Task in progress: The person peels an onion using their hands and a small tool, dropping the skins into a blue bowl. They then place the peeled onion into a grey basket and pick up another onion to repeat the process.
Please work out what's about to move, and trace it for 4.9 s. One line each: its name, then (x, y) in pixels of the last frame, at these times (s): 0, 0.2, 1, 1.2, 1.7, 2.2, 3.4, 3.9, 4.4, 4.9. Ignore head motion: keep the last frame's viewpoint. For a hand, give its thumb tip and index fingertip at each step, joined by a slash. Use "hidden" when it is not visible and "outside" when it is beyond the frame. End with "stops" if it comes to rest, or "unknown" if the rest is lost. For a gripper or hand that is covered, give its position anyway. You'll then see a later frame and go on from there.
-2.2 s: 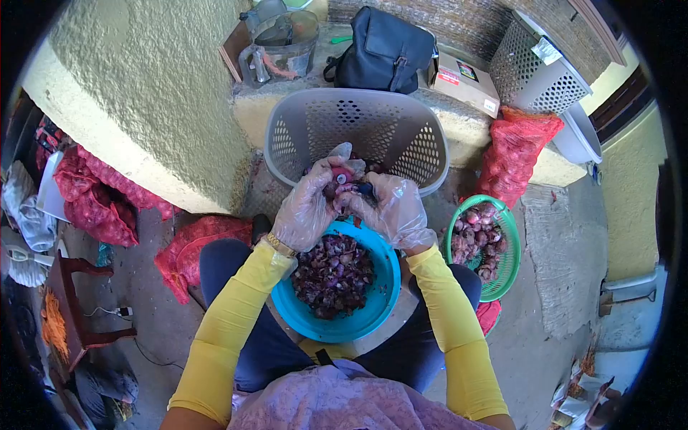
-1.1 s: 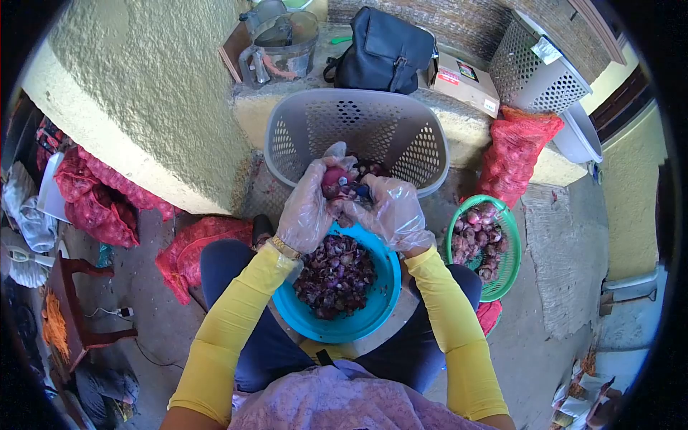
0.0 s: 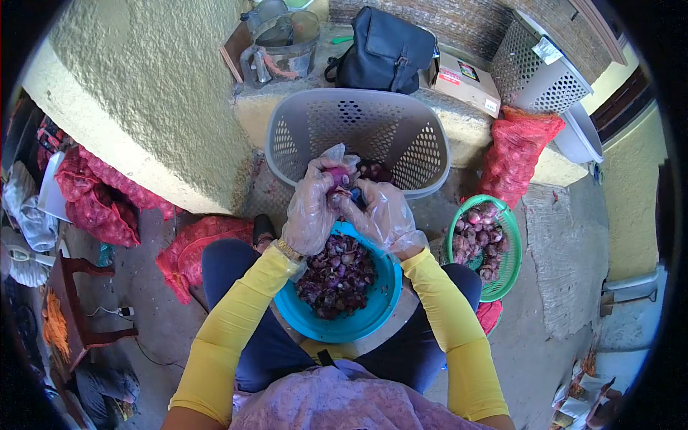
small blue-handled knife: (356, 196) (355, 205) (368, 193) (366, 200) (371, 189) (364, 193) (368, 195) (365, 189) (366, 192) (365, 197)
left hand: (327, 177)/(337, 164) (325, 173)/(335, 161) (327, 160)/(349, 147) (321, 161)/(345, 148) (315, 159)/(345, 168) (325, 163)/(352, 173) (316, 157)/(344, 166) (319, 159)/(348, 167) (323, 162)/(349, 167) (327, 164)/(350, 170)
right hand: (339, 203)/(349, 191) (335, 213)/(345, 197) (345, 211)/(363, 189) (346, 215)/(356, 197) (349, 203)/(366, 185) (342, 205)/(357, 190) (349, 208)/(366, 193) (346, 201)/(363, 188) (347, 198)/(364, 198) (345, 203)/(365, 205)

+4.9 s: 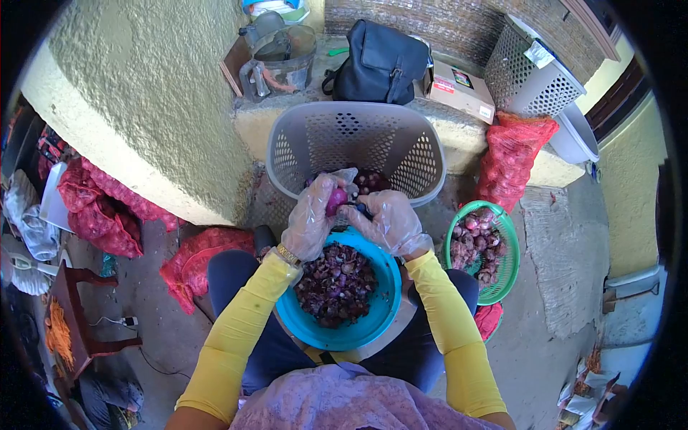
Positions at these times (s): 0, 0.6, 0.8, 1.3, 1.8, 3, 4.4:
red onion: (337, 200) (321, 183) (319, 182) (309, 153) (325, 157) (341, 158) (337, 164)
small blue-handled knife: (361, 209) (360, 201) (370, 184) (365, 150) (358, 148) (377, 159) (368, 166)
left hand: (325, 179)/(346, 183) (303, 164)/(327, 166) (303, 161)/(323, 159) (287, 131)/(326, 141) (304, 138)/(330, 138) (346, 157)/(345, 143) (331, 148)/(342, 159)
right hand: (342, 215)/(361, 216) (342, 215)/(360, 207) (346, 194)/(361, 187) (344, 160)/(352, 154) (356, 159)/(351, 143) (357, 165)/(355, 163) (346, 184)/(365, 165)

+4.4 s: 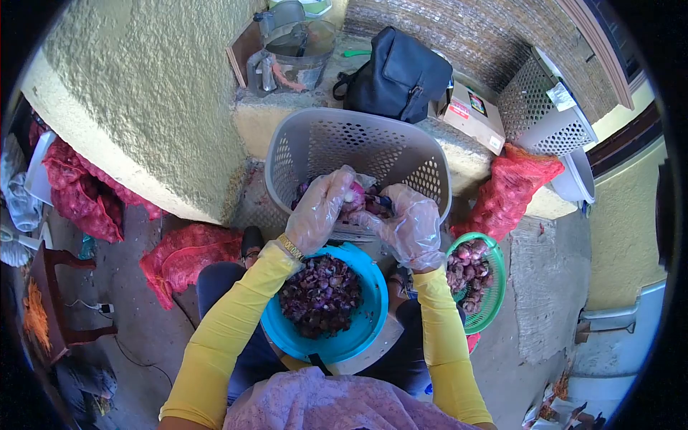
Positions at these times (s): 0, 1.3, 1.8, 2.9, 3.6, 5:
left hand: (348, 181)/(355, 189) (341, 175)/(352, 183) (324, 168)/(354, 164) (344, 176)/(363, 178) (347, 185)/(358, 191) (344, 174)/(365, 183)

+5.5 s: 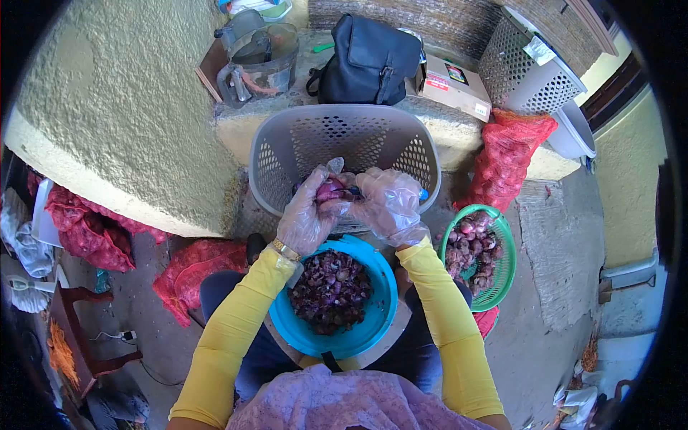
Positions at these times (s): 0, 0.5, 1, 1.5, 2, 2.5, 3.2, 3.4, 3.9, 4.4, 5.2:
small blue-handled knife: (354, 192) (353, 197) (350, 198) (352, 192) (346, 193) (348, 195) (350, 196) (350, 194) (350, 191) (349, 199) (347, 215)
left hand: (316, 167)/(336, 165) (316, 171)/(333, 167) (307, 167)/(324, 173) (313, 172)/(341, 174) (305, 175)/(337, 182) (304, 179)/(328, 181) (304, 168)/(342, 173) (299, 170)/(330, 170) (296, 171)/(329, 173) (292, 171)/(326, 173) (307, 166)/(331, 163)
right hand: (331, 211)/(351, 184) (336, 215)/(354, 186) (333, 213)/(357, 195) (332, 209)/(360, 192) (327, 212)/(346, 185) (329, 215)/(347, 187) (328, 212)/(346, 187) (331, 211)/(353, 190) (327, 206)/(344, 186) (326, 211)/(339, 195) (325, 231)/(346, 214)

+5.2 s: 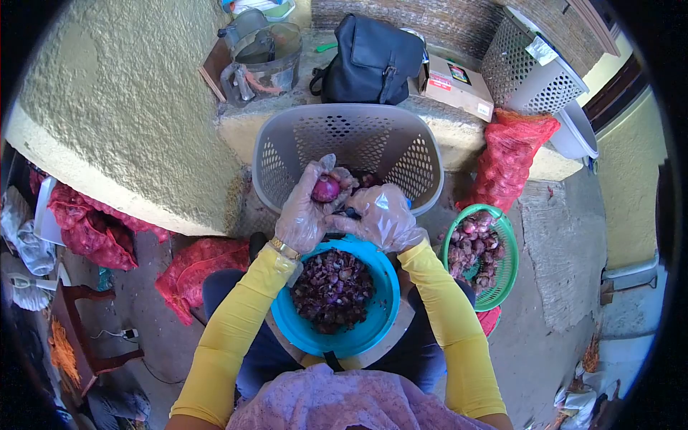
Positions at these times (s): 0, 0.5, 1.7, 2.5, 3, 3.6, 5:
red onion: (326, 188) (327, 186) (329, 186) (338, 182) (333, 187) (333, 190) (327, 176)
small blue-handled knife: (350, 213) (356, 194) (350, 201) (363, 188) (360, 194) (361, 206) (362, 214)
left hand: (311, 164)/(334, 162) (305, 166)/(330, 160) (306, 167)/(330, 160) (324, 174)/(337, 150) (322, 173)/(336, 151) (321, 173)/(336, 151) (303, 159)/(337, 156)
right hand: (328, 229)/(349, 212) (332, 205)/(347, 187) (332, 206)/(344, 195) (337, 201)/(362, 187) (338, 202)/(350, 190) (340, 216)/(359, 204) (340, 233)/(350, 217)

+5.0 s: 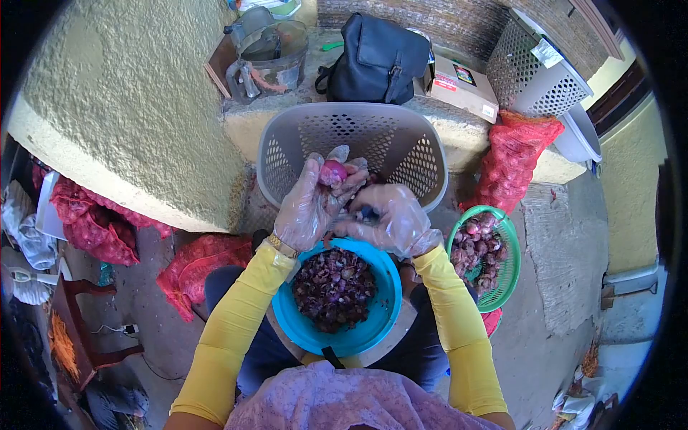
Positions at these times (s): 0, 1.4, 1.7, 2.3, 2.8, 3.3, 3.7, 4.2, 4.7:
small blue-handled knife: (367, 213) (364, 188) (365, 189) (367, 187) (365, 190) stops
left hand: (308, 157)/(342, 154) (316, 163)/(342, 153) (317, 164)/(342, 153) (319, 164)/(342, 159) (320, 166)/(346, 163) (320, 165)/(351, 159) (316, 164)/(349, 155) (312, 163)/(343, 153) (317, 162)/(343, 158)
right hand: (344, 231)/(355, 215) (349, 201)/(363, 183) (348, 200)/(359, 180) (341, 198)/(361, 181) (341, 199)/(360, 183) (342, 196)/(356, 185) (342, 193)/(340, 199) (338, 200)/(351, 192) (339, 196)/(347, 196)

